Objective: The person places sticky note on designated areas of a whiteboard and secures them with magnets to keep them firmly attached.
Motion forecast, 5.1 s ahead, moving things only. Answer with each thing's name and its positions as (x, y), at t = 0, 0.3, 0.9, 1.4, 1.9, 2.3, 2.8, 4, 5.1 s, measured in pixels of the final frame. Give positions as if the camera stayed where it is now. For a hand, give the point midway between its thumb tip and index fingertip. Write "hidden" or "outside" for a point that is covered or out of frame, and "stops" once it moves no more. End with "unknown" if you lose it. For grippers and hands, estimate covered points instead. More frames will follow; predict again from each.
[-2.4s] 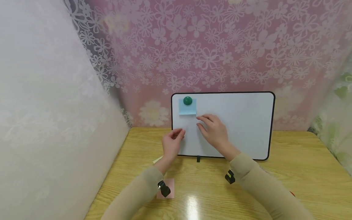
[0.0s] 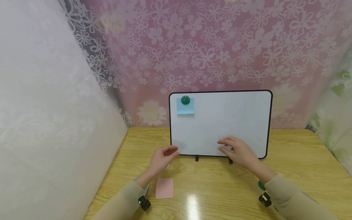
left hand: (182, 150) (178, 152) (170, 153) (167, 153) (165, 156) (163, 157) (161, 159) (156, 159) (170, 155)
right hand: (221, 146) (227, 150) (235, 156) (239, 159) (244, 165) (248, 167) (252, 169) (267, 179) (266, 187)

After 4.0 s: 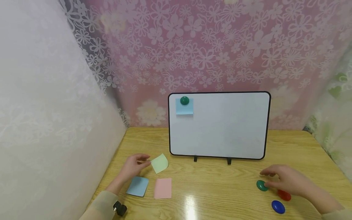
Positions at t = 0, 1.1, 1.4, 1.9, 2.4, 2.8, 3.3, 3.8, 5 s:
left hand: (154, 159) (168, 155) (169, 156) (168, 157) (168, 157) (168, 157) (167, 156) (165, 158) (162, 160)
right hand: (265, 180) (263, 188) stops

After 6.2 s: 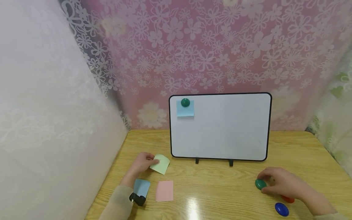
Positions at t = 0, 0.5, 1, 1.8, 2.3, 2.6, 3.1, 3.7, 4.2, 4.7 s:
light green sticky note: (161, 164) (160, 164) (161, 162) (162, 161) (164, 158) (166, 158) (172, 156) (181, 156) (192, 157) (199, 154)
round green magnet: (261, 184) (258, 182) (256, 181) (248, 180) (245, 175) (242, 173) (237, 167) (230, 163) (225, 160) (223, 156)
left hand: (161, 160) (161, 160) (162, 159) (162, 157) (165, 155) (167, 154) (172, 153) (182, 152) (192, 153) (199, 150)
right hand: (262, 185) (260, 184) (257, 182) (249, 181) (246, 176) (244, 172) (240, 167) (233, 164) (228, 161) (226, 157)

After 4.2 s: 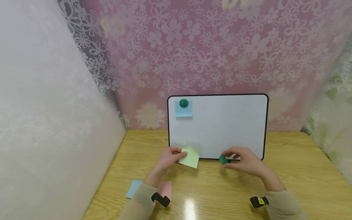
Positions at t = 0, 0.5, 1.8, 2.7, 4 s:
light green sticky note: (190, 157) (197, 154) (205, 142) (207, 130) (212, 123)
round green magnet: (223, 160) (221, 157) (225, 145) (223, 135) (222, 121)
left hand: (190, 154) (197, 151) (205, 139) (206, 128) (212, 120)
right hand: (226, 161) (224, 157) (229, 147) (226, 137) (225, 122)

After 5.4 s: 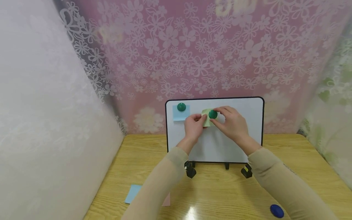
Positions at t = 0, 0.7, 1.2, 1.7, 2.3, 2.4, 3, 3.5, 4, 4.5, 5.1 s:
round green magnet: (213, 114) (211, 110) (209, 107) (207, 107) stops
left hand: (209, 116) (207, 112) (206, 111) (205, 111) (205, 111) (205, 110) (205, 110) (205, 110) (205, 110) (204, 113) (206, 122)
right hand: (216, 116) (214, 110) (213, 108) (211, 108) (211, 107) (211, 107) (210, 107) (210, 107) (209, 107) (211, 109) (215, 115)

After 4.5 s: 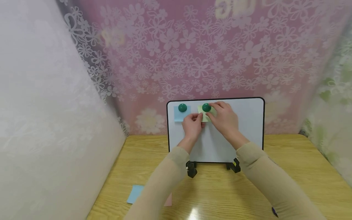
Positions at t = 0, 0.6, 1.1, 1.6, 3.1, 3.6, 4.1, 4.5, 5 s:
left hand: (205, 113) (206, 122) (208, 129) (211, 139) (202, 161) (190, 165) (178, 168) (171, 174) (169, 181)
right hand: (211, 110) (216, 116) (219, 121) (222, 128) (215, 158) (226, 164) (239, 169) (248, 175) (258, 189)

